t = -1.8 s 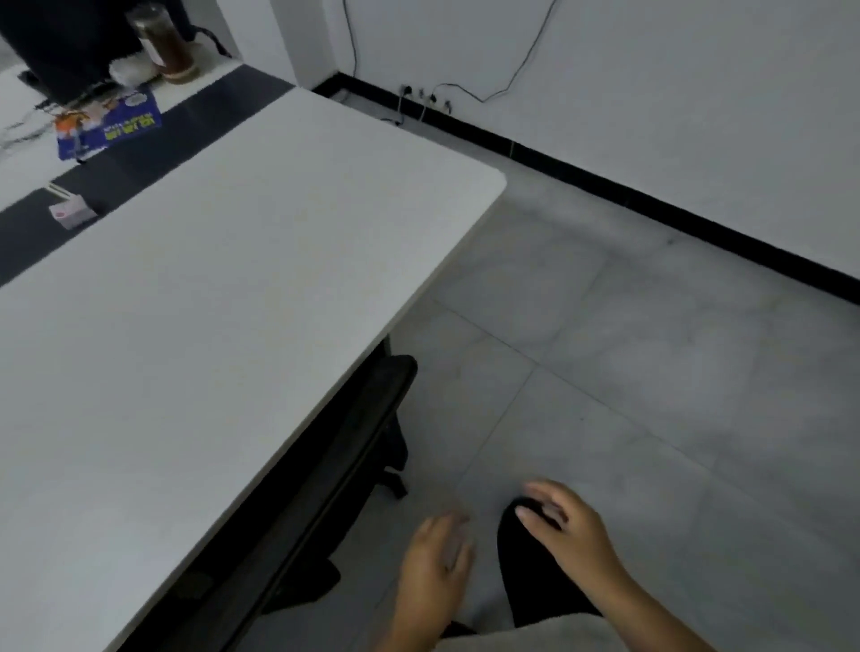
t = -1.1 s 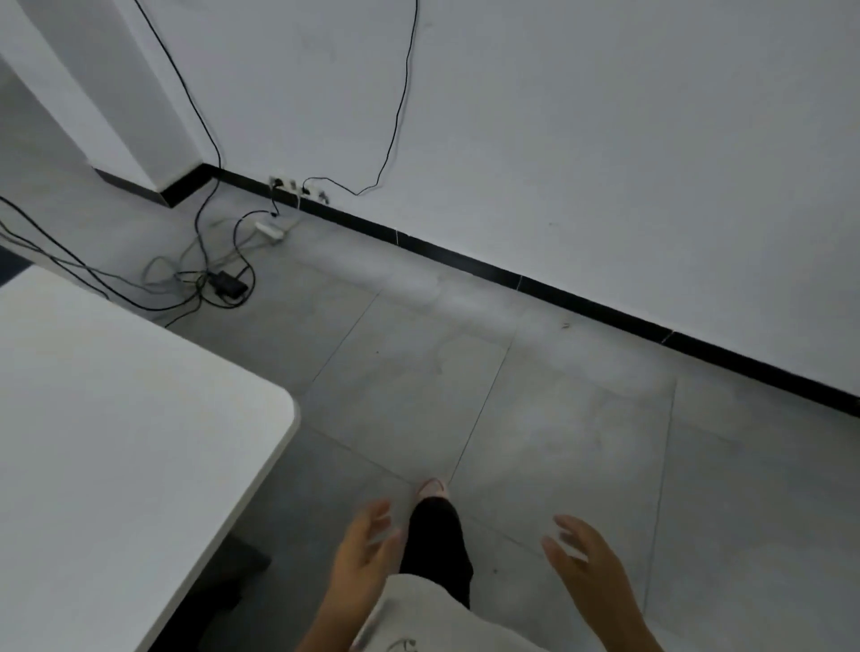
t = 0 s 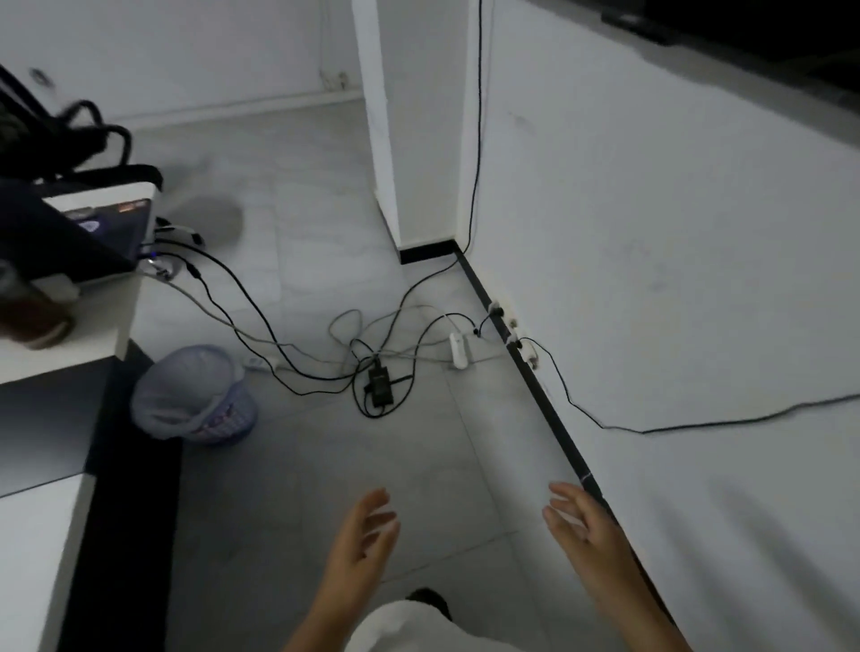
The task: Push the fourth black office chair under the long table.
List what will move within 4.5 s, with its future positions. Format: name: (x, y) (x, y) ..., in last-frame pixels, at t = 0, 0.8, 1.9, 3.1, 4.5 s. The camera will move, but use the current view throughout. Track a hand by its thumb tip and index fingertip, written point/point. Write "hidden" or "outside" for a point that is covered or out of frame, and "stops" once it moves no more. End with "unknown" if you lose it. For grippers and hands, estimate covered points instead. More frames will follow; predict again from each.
left hand: (390, 526)/(391, 499) (340, 257)/(338, 252) (201, 115)/(196, 108) (98, 65)/(92, 64) outside
right hand: (540, 516)/(539, 491) (420, 244)/(419, 238) (243, 103)/(238, 98) (139, 56)/(135, 56) outside

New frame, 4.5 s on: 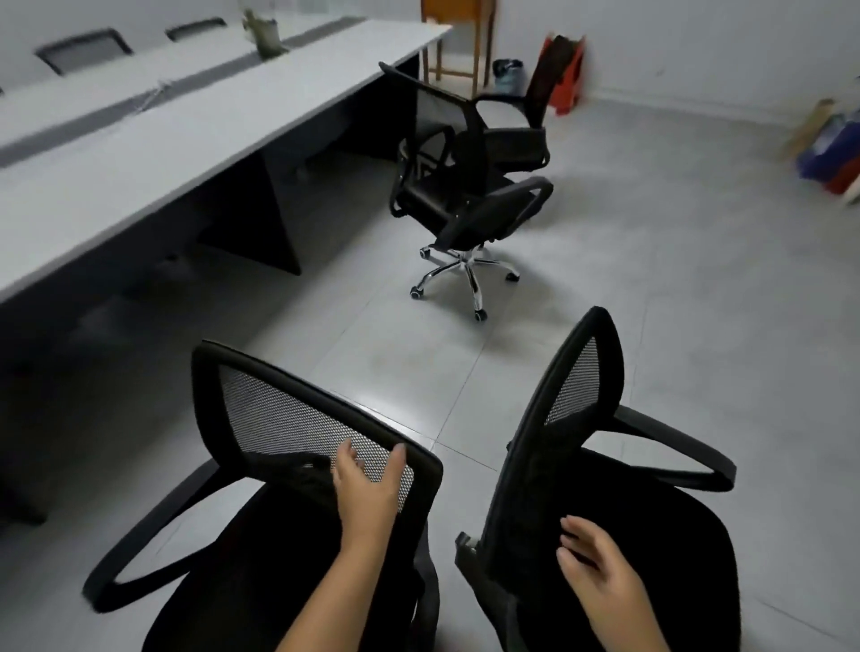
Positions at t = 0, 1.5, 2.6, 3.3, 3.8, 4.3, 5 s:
black mesh office chair: (289, 518) (292, 621) (167, 525) (114, 463) (67, 452) (79, 453) (78, 424)
left hand: (399, 450)/(352, 437) outside outside outside outside outside outside
right hand: (555, 558)/(555, 524) outside (134, 529)/(124, 494) (31, 445)/(23, 412) outside outside outside

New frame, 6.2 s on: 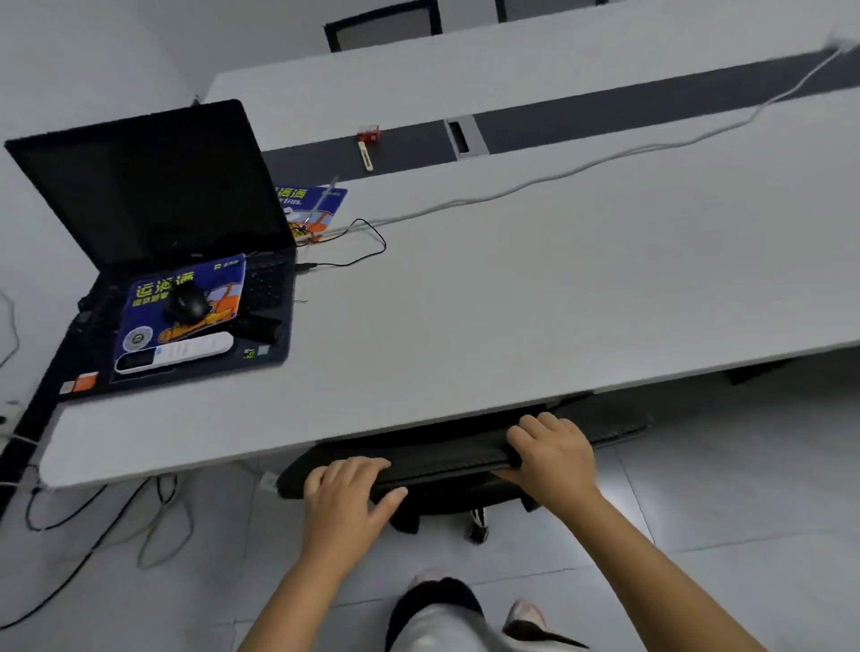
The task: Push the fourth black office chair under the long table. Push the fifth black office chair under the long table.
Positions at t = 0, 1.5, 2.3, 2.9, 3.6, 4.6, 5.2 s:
black mesh office chair: (450, 470) hidden hidden hidden hidden (495, 548) (495, 548)

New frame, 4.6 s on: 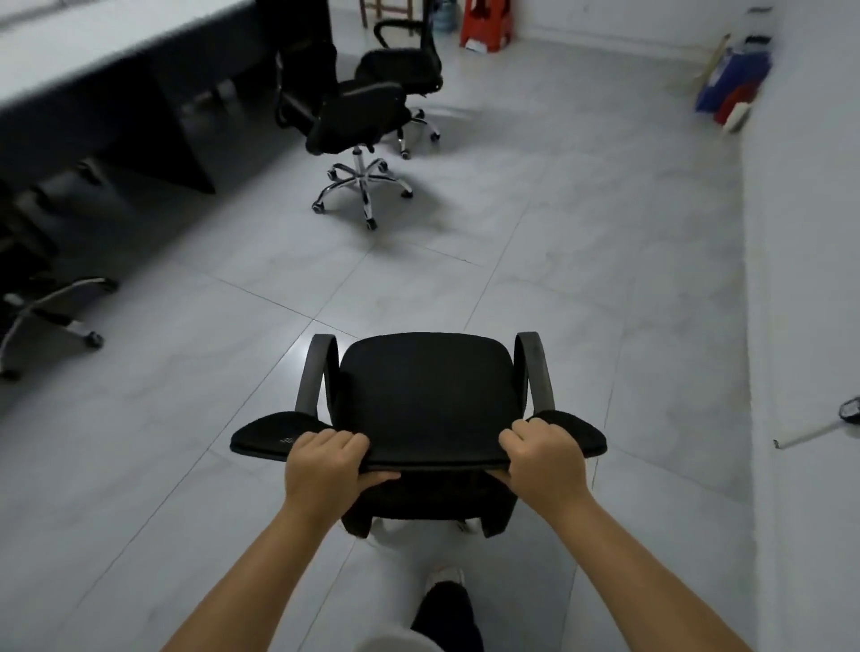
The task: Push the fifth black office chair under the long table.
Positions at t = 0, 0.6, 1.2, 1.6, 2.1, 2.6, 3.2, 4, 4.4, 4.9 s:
black mesh office chair: (427, 423) (398, 277) (377, 174) (340, 132) (244, 107) (157, 92) (96, 102) (71, 76) (77, 63) (72, 55)
left hand: (404, 446)/(361, 462) (405, 281)/(378, 320) (370, 224)/(357, 210) (336, 128)/(327, 170) (230, 100)/(229, 140) (162, 104)/(154, 127) (90, 124)/(71, 131) (72, 108)/(50, 94) (83, 86)/(60, 71) (70, 83)/(48, 68)
right hand: (482, 473)/(515, 463) (457, 309)/(480, 287) (422, 191)/(431, 169) (380, 147)/(390, 129) (295, 129)/(294, 106) (196, 85)/(211, 86) (141, 99)/(159, 99) (106, 63)/(124, 62) (125, 59)/(127, 45) (93, 34)/(120, 43)

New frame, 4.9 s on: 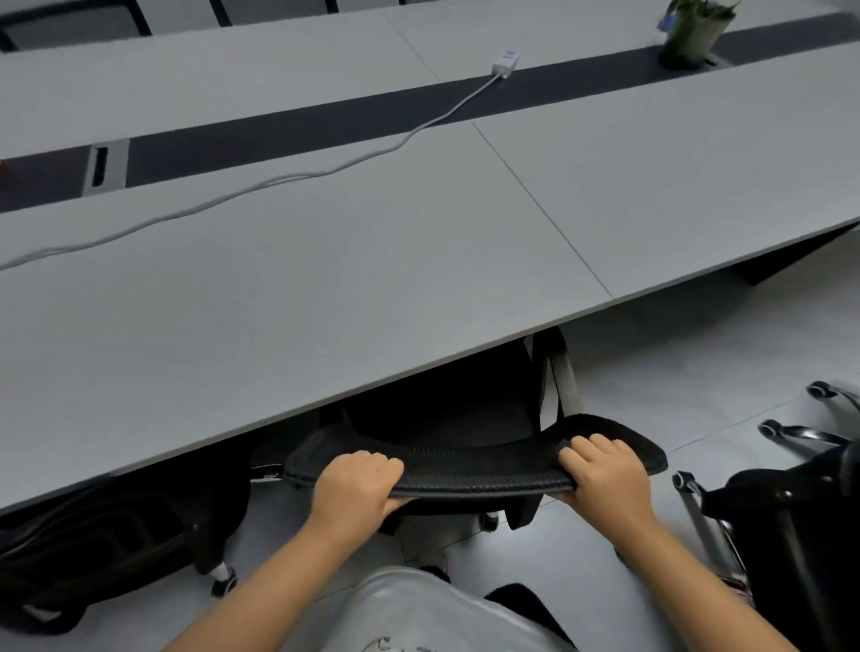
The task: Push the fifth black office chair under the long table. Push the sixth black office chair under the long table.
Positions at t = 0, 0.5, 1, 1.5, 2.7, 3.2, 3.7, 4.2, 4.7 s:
black mesh office chair: (454, 444) (464, 474) (481, 429) (475, 407) stops
black mesh office chair: (795, 551) (795, 551) (795, 551) (795, 551) (795, 551) (795, 551) (829, 617) (820, 599) (837, 610)
left hand: (403, 524)/(380, 500) (437, 572)/(416, 553) (497, 482)/(463, 477) (478, 382)/(433, 412) (640, 616)/(664, 601) outside outside outside outside
right hand: (535, 453)/(576, 467) (581, 470)/(606, 482) (580, 394)/(618, 393) (553, 345)/(584, 352) outside outside outside outside outside

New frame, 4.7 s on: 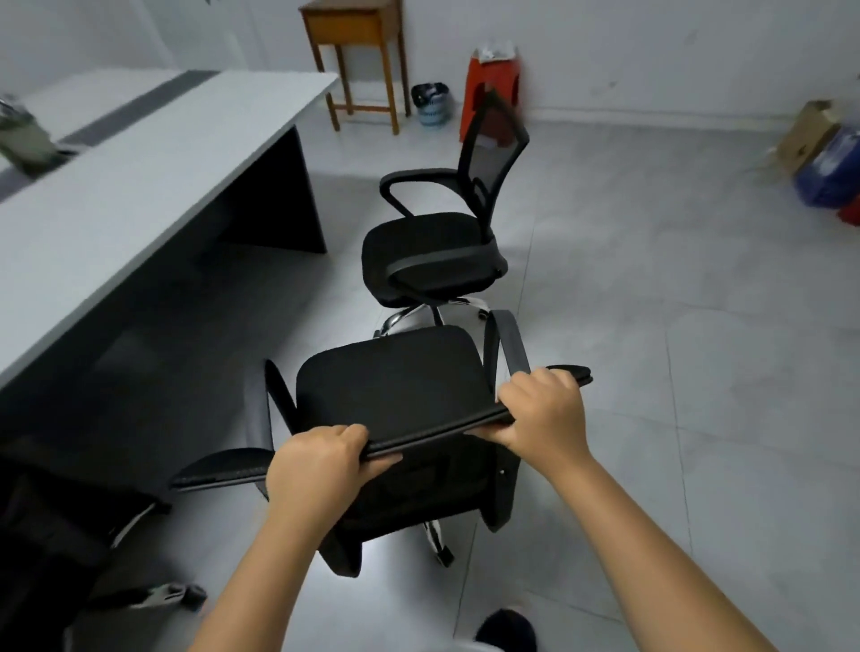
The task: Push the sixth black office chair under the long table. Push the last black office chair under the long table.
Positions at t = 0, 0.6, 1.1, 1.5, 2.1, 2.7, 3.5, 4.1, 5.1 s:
black mesh office chair: (400, 430) (440, 399) (479, 370) (442, 342) (291, 328) (186, 303) (76, 279) (55, 271) (202, 214)
left hand: (409, 426)/(346, 471) (542, 394)/(522, 403) (553, 374)/(544, 381) (469, 308)/(447, 348) (259, 285)/(239, 336) (128, 264)/(113, 314) outside (3, 238)/(5, 279) (349, 257)/(350, 245)
right hand: (461, 404)/(515, 412) (562, 341)/(591, 314) (580, 281)/(587, 274) (496, 246)/(510, 238) (309, 247)/(344, 240) (187, 230)/(230, 227) (54, 220)/(100, 215) (51, 202)/(101, 204) (404, 293)/(414, 287)

